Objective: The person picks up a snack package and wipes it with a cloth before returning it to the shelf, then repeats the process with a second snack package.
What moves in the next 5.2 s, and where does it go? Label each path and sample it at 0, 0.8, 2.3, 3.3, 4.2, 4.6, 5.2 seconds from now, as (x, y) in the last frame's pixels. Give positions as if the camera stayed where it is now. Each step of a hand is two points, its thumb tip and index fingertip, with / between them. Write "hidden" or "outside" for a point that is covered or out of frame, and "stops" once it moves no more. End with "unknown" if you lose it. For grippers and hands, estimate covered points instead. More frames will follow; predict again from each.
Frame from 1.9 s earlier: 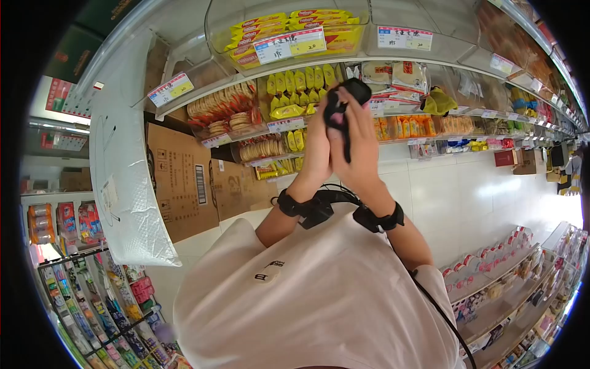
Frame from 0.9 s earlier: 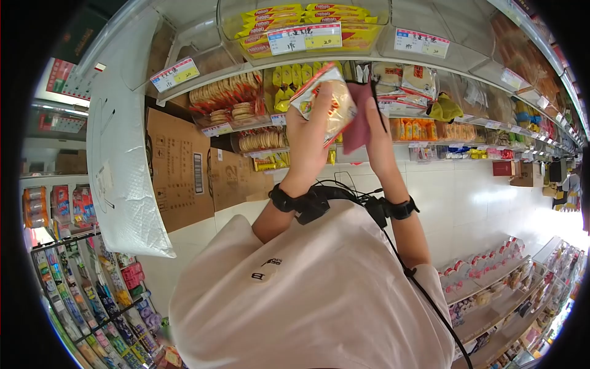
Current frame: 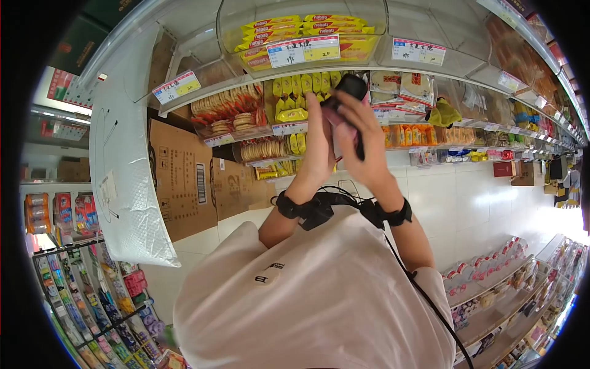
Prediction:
pink cloth with black edging: (348, 109) (360, 126) (405, 140) (408, 150) (344, 174) (347, 181) (332, 163)
white and red rice cracker packet: (330, 129) (324, 114) (349, 110) (370, 75) stops
left hand: (305, 94)/(350, 91) (328, 98)/(333, 98) (356, 104)/(347, 95) (359, 107)/(363, 105) (274, 129)/(275, 133) (279, 135)/(278, 139) (292, 163)/(290, 157)
right hand: (340, 128)/(339, 105) (345, 126)/(343, 120) (402, 128)/(399, 130) (412, 138)/(405, 143) (341, 173)/(346, 186) (347, 177)/(350, 197) (331, 158)/(333, 166)

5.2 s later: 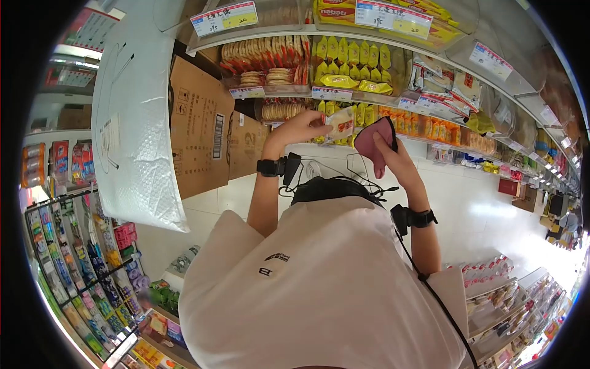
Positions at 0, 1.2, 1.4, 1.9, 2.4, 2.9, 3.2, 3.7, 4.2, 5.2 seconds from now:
pink cloth with black edging: (375, 141) (441, 155) (437, 153) (442, 147) (471, 129) (412, 104) (419, 108) (416, 103) (429, 128) (432, 108)
white and red rice cracker packet: (340, 123) (409, 136) (402, 142) (410, 135) (403, 113) hidden hidden hidden (399, 107) (404, 116)
left hand: (330, 131)/(326, 124) (411, 112)/(418, 109) (414, 116)/(422, 116) (426, 113)/(430, 108) (411, 90)/(416, 82) (385, 72)/(420, 81) (391, 75)/(427, 83) (392, 75)/(419, 79) (401, 77)/(397, 65) (397, 79)/(423, 90)
right hand: (376, 135)/(374, 144) (416, 150)/(420, 126) (408, 155)/(416, 126) (418, 149)/(420, 126) (446, 135)/(454, 116) (398, 130)/(408, 100) (408, 135)/(417, 105) (413, 121)/(416, 92) (416, 118)/(407, 106) (415, 123)/(421, 96)

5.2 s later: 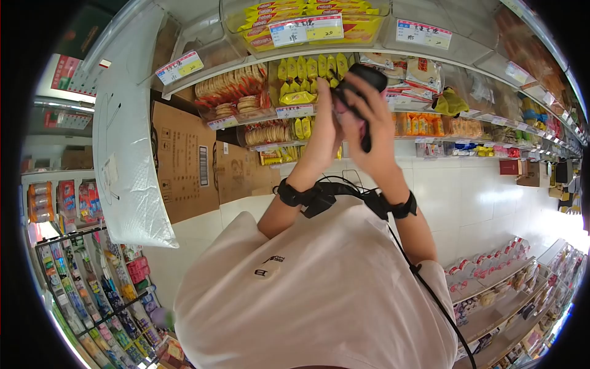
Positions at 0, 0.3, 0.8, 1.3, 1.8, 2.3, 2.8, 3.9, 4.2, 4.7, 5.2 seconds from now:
pink cloth with black edging: (360, 100) (350, 101) (380, 105) (384, 109) (342, 110) (389, 119) (393, 124) (434, 135) (436, 137) (446, 149) (414, 135)
white and red rice cracker packet: (337, 115) (342, 112) (349, 105) (365, 91) (359, 100) (354, 108) (388, 105) (415, 110) (409, 87) (410, 67) (403, 64)
left hand: (318, 84)/(356, 86) (315, 79)/(360, 77) (354, 95)/(354, 96) (362, 99)/(355, 80) (323, 88)/(351, 80) (346, 85)/(351, 77) (385, 102)/(384, 98) (412, 118)/(411, 116) (402, 95)/(390, 76) (404, 70)/(391, 62) (394, 76)/(381, 58)
right hand: (346, 118)/(345, 92) (339, 125)/(338, 95) (373, 100)/(363, 88) (364, 119)/(370, 107) (345, 135)/(341, 93) (370, 118)/(371, 108) (381, 130)/(394, 121) (419, 124)/(420, 118) (428, 123)/(423, 127) (443, 136)/(435, 139) (411, 122)/(403, 124)

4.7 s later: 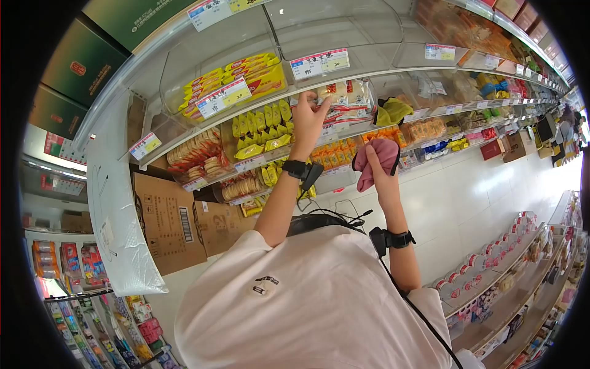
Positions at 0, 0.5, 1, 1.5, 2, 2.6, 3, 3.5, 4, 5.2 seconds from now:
pink cloth with black edging: (377, 160) (344, 157) (283, 163) (272, 184) (280, 191) (288, 190) (304, 188) (264, 161) (292, 143) (259, 161)
left hand: (328, 99)/(316, 96) (315, 109)/(304, 96) (245, 185)/(246, 194) (245, 167)/(243, 168) (245, 163)/(243, 163) (250, 172)/(244, 175) (251, 183)/(245, 178) (244, 179)/(239, 161) (257, 163)/(257, 151) (249, 148)/(261, 129)
right hand: (370, 148)/(364, 154) (337, 146)/(333, 151) (272, 157)/(273, 160) (266, 177)/(269, 187) (273, 184)/(277, 189) (281, 183)/(284, 191) (296, 183)/(298, 187) (250, 178)/(253, 162) (288, 138)/(288, 140) (262, 180)/(258, 145)

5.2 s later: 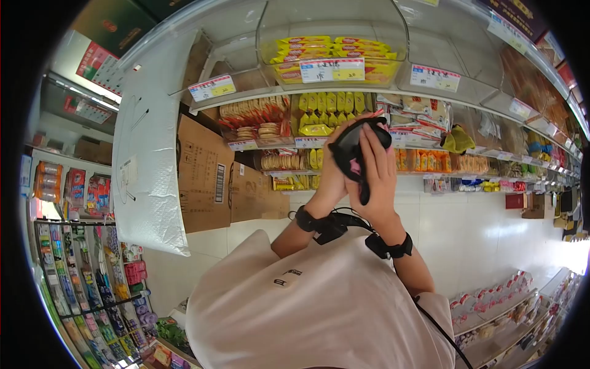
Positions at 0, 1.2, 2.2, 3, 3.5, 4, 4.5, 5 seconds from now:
pink cloth with black edging: (358, 150) (377, 140) (363, 152) (362, 140) (360, 140) (378, 137) (373, 153) (381, 158)
white and red rice cracker packet: hidden (356, 144) (345, 129) (343, 138) (342, 153) (354, 145) (342, 147) (351, 133)
left hand: (351, 133)/(366, 118) (341, 122)/(362, 112) (327, 122)/(348, 110) (319, 121)/(356, 123) (318, 119)/(355, 131) (345, 133)/(357, 138) (336, 126)/(345, 128) (340, 119)/(343, 109)
right hand: (353, 170)/(364, 134) (363, 149)/(375, 121) (364, 173)/(365, 139) (357, 150)/(359, 125) (348, 149)/(351, 127) (375, 126)/(377, 119) (356, 140)/(358, 133) (374, 145)/(375, 135)

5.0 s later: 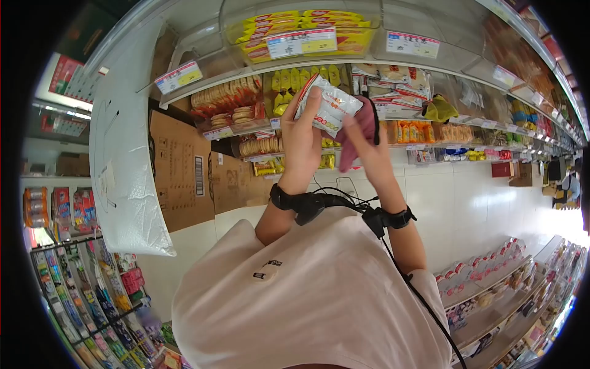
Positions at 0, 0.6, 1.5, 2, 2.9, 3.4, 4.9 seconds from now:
pink cloth with black edging: (361, 129) (392, 135) (426, 154) (429, 156) (387, 149) (300, 160) (314, 161)
white and red rice cracker packet: (327, 106) (385, 106) (367, 80) (378, 71) (378, 71) hidden hidden
left hand: (313, 91)/(316, 82) (380, 108)/(385, 106) (367, 82)/(351, 76) (354, 69)/(338, 64) (339, 87)/(337, 82) (266, 140)/(269, 148) (203, 176)/(200, 171)
right hand: (353, 116)/(353, 106) (384, 135)/(398, 135) (422, 157)/(427, 153) (426, 161)/(432, 153) (382, 157)/(386, 147) (294, 167)/(300, 159) (307, 166)/(313, 159)

